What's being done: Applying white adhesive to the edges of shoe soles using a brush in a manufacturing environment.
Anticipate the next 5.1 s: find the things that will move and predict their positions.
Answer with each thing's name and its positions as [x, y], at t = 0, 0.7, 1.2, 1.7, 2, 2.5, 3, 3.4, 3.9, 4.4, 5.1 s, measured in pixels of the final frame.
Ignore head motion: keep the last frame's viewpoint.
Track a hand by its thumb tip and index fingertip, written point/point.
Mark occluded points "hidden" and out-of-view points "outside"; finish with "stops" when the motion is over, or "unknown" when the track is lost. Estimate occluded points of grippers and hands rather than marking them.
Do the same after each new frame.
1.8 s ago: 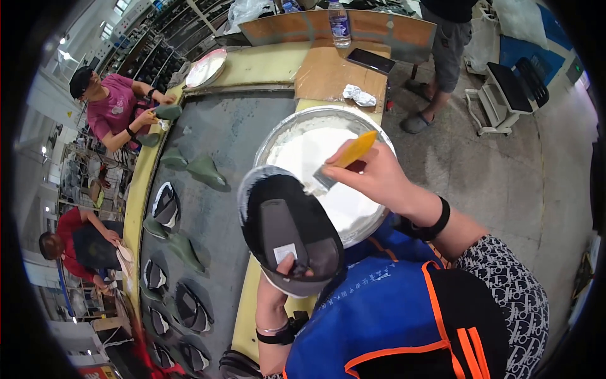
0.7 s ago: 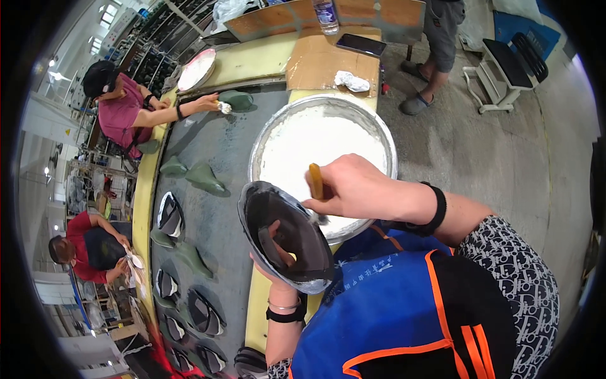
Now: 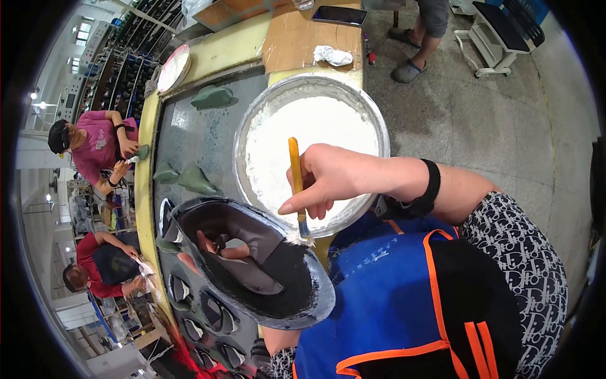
yellow-handled glue brush: [298, 188] [324, 155] [338, 137] [322, 126] [315, 148] [321, 150] [333, 145] [331, 137] [330, 147] [328, 140] [313, 151]
black and grey shoe upper: [254, 262] [225, 253] [205, 281] stops
black and grey shoe upper: hidden hidden hidden hidden hidden hidden [267, 298] [271, 295] [218, 323] [236, 261] [260, 246]
stack of dark striped shoe uppers: hidden outside outside outside outside outside [270, 287] [271, 286] [289, 295] stops
left hand: [229, 247]/[199, 236] [237, 256]/[226, 256] [234, 296]/[229, 301] outside outside outside [319, 308]/[298, 293] [304, 293]/[275, 271] [242, 322]/[223, 306] [244, 260]/[257, 250] [264, 254]/[256, 232]
right hand: [286, 210]/[312, 207] [319, 145]/[330, 149] [332, 126]/[336, 125] [316, 115]/[318, 113] [309, 134]/[316, 134] [316, 140]/[323, 141] [327, 135]/[336, 135] [329, 125]/[337, 126] [333, 150]/[338, 142] [329, 153]/[338, 143] [312, 165]/[313, 157]

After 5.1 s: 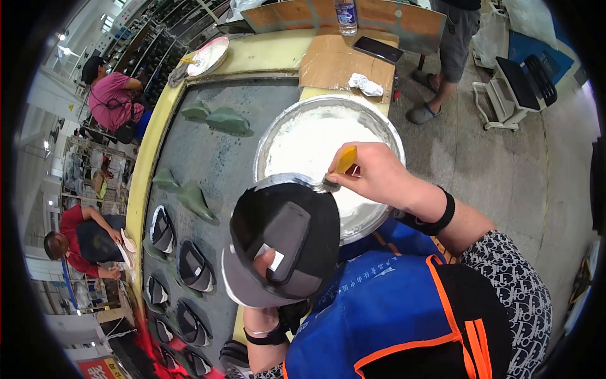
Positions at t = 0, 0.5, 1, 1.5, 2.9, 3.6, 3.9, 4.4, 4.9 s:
yellow-handled glue brush: [341, 166] [339, 147] [341, 180] [325, 166] [358, 162] [343, 183] [339, 174] [347, 166] [317, 185]
black and grey shoe upper: [282, 242] [279, 224] [269, 203] [251, 210] [195, 210] [163, 197] stops
black and grey shoe upper: [282, 296] [282, 296] [282, 296] [282, 296] [282, 296] [265, 285] [255, 297] [260, 267] [303, 248]
left hand: [274, 253]/[268, 231] [288, 255]/[293, 254] [280, 232]/[286, 232] [248, 210]/[255, 201] [203, 220]/[201, 213] [296, 305]/[274, 273] [264, 313]/[249, 283] [257, 273]/[265, 262] [294, 258]/[305, 254]
right hand: [338, 179]/[339, 171] [329, 156]/[340, 152] [335, 191]/[346, 188] [312, 187]/[333, 169] [357, 157]/[356, 156] [343, 192]/[344, 185] [335, 181]/[336, 173] [343, 173]/[351, 164] [317, 195]/[317, 186]

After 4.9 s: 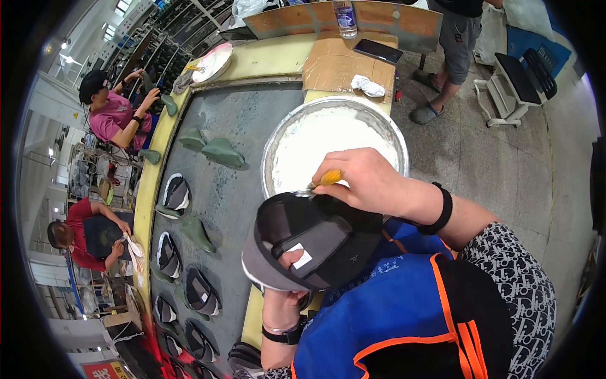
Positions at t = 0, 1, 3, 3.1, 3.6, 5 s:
yellow-handled glue brush: [324, 182] [330, 164] [331, 187] [327, 170] [364, 141] [390, 130]
black and grey shoe upper: [311, 243] [286, 230] [267, 256] [258, 267] [209, 245] [205, 261]
left hand: [302, 256]/[313, 252] [300, 255]/[302, 250] [284, 202]/[243, 186] [262, 209]/[232, 198] [220, 256]/[219, 249] [291, 254]/[278, 244]
right hand: [324, 192]/[323, 182] [324, 171]/[338, 168] [317, 202]/[341, 196] [315, 185]/[332, 182] [368, 132]/[361, 134] [389, 111]/[389, 130]

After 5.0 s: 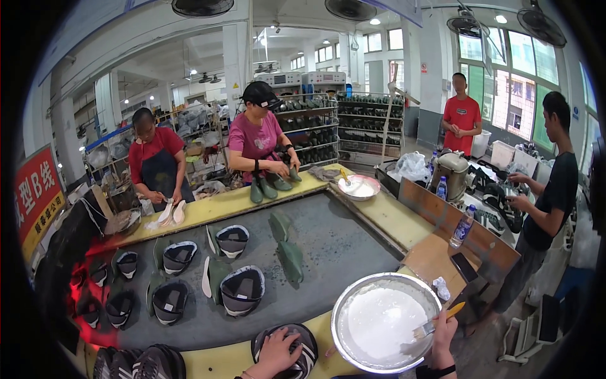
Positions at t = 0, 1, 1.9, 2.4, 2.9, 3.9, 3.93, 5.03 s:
yellow-handled glue brush: [437, 322] [431, 315] [402, 330] [405, 331] [410, 319] [405, 322] [408, 320] [400, 320]
black and grey shoe upper: [287, 351] [294, 343] [300, 327] [313, 336] [332, 345] [322, 325] [321, 322] [338, 305]
left hand: [304, 349]/[300, 336] [280, 355]/[281, 332] [286, 335]/[295, 328] [306, 343]/[310, 334] [329, 342]/[338, 337] [322, 339]/[327, 335] [323, 340]/[327, 336] [341, 319]/[340, 321]
right hand: [446, 310]/[437, 322] [439, 309]/[433, 313] [400, 330]/[405, 329] [402, 334]/[407, 332] [403, 322]/[406, 318] [399, 325]/[400, 328] [402, 322]/[403, 325] [392, 322]/[398, 324]

